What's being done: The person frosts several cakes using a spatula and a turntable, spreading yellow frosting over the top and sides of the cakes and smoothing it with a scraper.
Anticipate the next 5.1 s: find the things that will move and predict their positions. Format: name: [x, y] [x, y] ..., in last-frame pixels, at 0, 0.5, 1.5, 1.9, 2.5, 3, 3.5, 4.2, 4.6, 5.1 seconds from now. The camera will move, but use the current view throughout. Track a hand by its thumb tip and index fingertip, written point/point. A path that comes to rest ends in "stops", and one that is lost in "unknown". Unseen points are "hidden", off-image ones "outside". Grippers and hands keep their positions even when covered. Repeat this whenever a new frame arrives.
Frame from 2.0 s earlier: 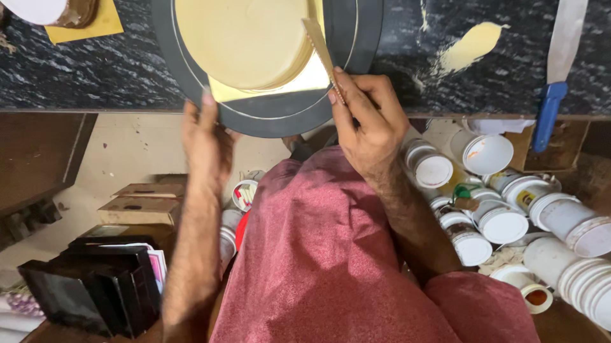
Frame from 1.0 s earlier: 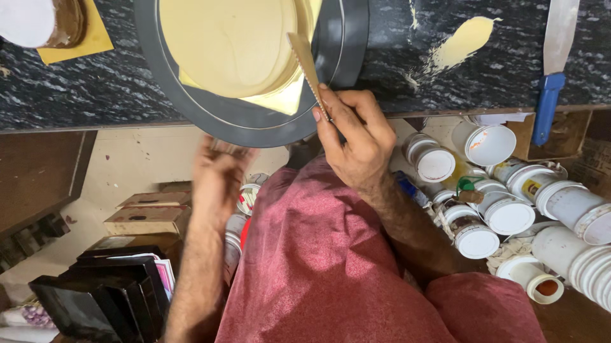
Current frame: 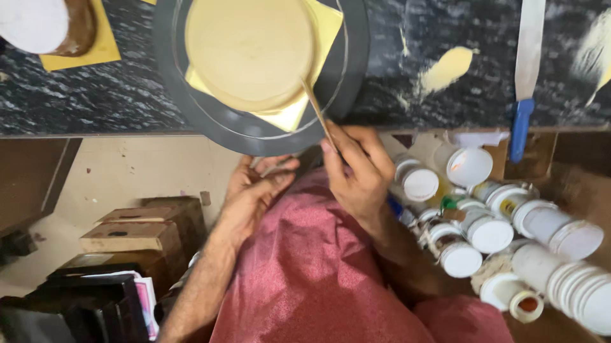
dark grey cake turntable: [260, 55] [265, 51] [245, 81] [234, 64] [242, 58] [217, 66] [234, 70] [229, 73] [230, 72] [242, 74]
small yellow frosted cake on gold board: [251, 50] [251, 50] [251, 50] [251, 50] [251, 50] [251, 50] [218, 68] [211, 63] stops
white triangular serrated scraper: [316, 108] [403, 63] outside outside hidden hidden hidden hidden hidden hidden
clear rectangular scraper: hidden hidden outside outside [313, 56] [329, 39] [269, 180] [293, 161] [299, 61] [298, 71]
left hand: [275, 179]/[266, 143] [224, 129]/[223, 114] [211, 150]/[203, 132] [160, 110]/[164, 101] [176, 115]/[190, 115] [229, 162]/[221, 138] [241, 156]/[183, 117] [225, 154]/[176, 118] [169, 124]/[155, 103] [241, 176]/[229, 144]
right hand: [330, 139]/[333, 122] [402, 106]/[399, 82] outside outside [324, 55]/[328, 47] [344, 39]/[345, 34] [283, 177]/[271, 169] [310, 157]/[312, 152] [316, 56]/[323, 61] [310, 68]/[316, 70]

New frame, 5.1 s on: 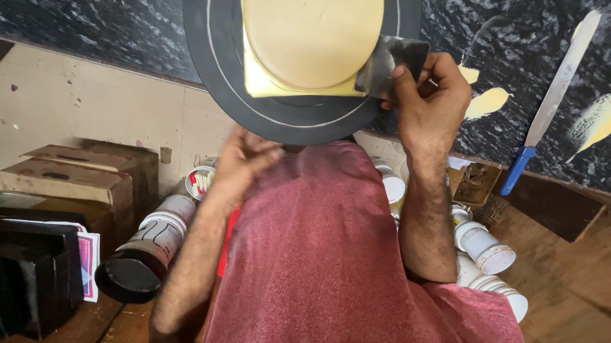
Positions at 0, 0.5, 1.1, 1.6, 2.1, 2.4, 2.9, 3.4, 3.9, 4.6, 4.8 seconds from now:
dark grey cake turntable: [303, 43] [304, 40] [311, 44] [320, 48] [307, 37] [303, 34] [305, 35] [302, 30] [299, 28] [299, 26] [298, 22]
clear rectangular scraper: [391, 68] [386, 72] [540, 29] [405, 83] [375, 67] [376, 63] [379, 63] [383, 61] [393, 50] [399, 52] [385, 55]
left hand: [274, 156]/[264, 117] [291, 179]/[297, 137] [242, 147]/[234, 103] [230, 127]/[217, 83] [239, 138]/[227, 96] [242, 142]/[231, 98] [241, 139]/[222, 96] [239, 141]/[217, 94] [241, 144]/[219, 95] stops
right hand: [400, 67]/[407, 71] [394, 72]/[401, 76] [542, 31]/[548, 29] [412, 109]/[421, 110] [391, 91]/[401, 83] [389, 85]/[396, 79] [393, 84]/[401, 79] [395, 86]/[399, 81] [392, 83]/[399, 78] [395, 85]/[403, 79] [400, 86]/[406, 77]

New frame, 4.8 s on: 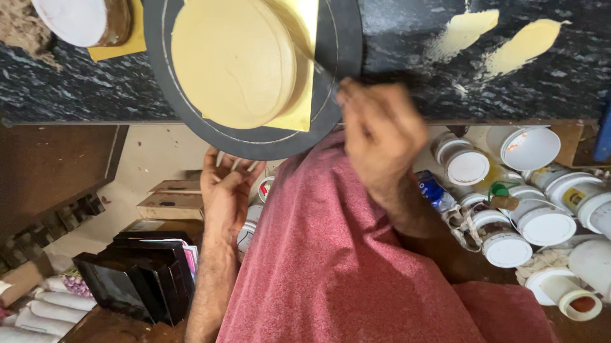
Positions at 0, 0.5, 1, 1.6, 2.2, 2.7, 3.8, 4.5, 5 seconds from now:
dark grey cake turntable: [254, 55] [257, 59] [253, 60] [261, 59] [264, 60] [263, 60] [270, 40] stops
small yellow frosted cake on gold board: [236, 60] [236, 60] [236, 60] [236, 60] [236, 60] [236, 60] [241, 49] [144, 176] [89, 141]
clear rectangular scraper: [320, 67] [340, 58] [344, 43] [316, 67] [334, 53] [311, 71] [336, 135] [190, 85] [25, 18]
left hand: [242, 175]/[221, 136] [249, 178]/[229, 141] [249, 177]/[231, 143] [246, 172]/[227, 140] [244, 176]/[224, 141] [243, 174]/[223, 140] [238, 115]/[229, 103] [178, 215]/[181, 200] [121, 179]/[125, 167]
right hand: [353, 91]/[354, 81] [355, 94]/[359, 86] [352, 90]/[358, 78] [348, 90]/[353, 80] [353, 89]/[357, 79] [339, 89]/[344, 77] [362, 139]/[376, 133] [188, 69]/[186, 62] outside

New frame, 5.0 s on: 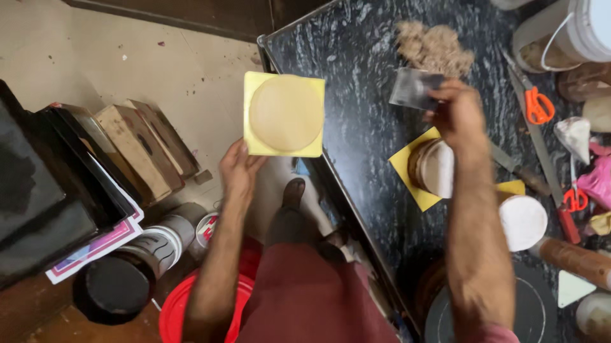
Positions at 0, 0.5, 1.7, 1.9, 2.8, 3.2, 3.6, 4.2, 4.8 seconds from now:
dark grey cake turntable: [496, 310] [496, 310] [496, 310] [496, 310] [496, 310] [496, 310] [496, 310] [484, 283] [480, 284]
small yellow frosted cake on gold board: [285, 113] [311, 65] stops
large yellow frosted cake on gold board: hidden hidden outside [601, 342] [508, 290] [509, 297] [510, 303] stops
clear rectangular scraper: [416, 89] [458, 329] outside outside outside outside outside outside outside
left hand: [244, 145]/[252, 137] [262, 136]/[259, 130] outside outside/[553, 338] [456, 314]/[454, 298] [444, 310]/[455, 290] [442, 303]/[453, 288] outside/[424, 328] [404, 337]/[417, 311]
right hand: [438, 100]/[439, 92] [479, 341]/[475, 341] outside outside outside outside outside outside outside

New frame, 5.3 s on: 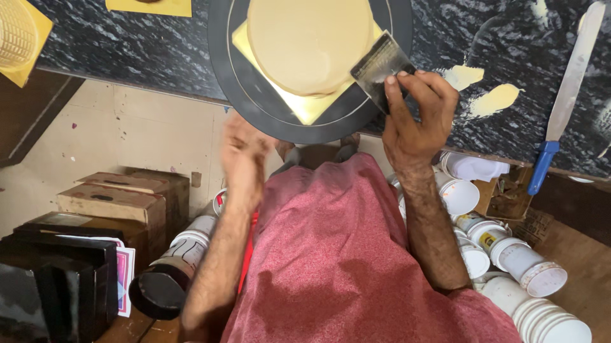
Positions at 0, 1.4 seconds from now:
left hand: [264, 149]/[248, 115] [297, 175]/[300, 138]

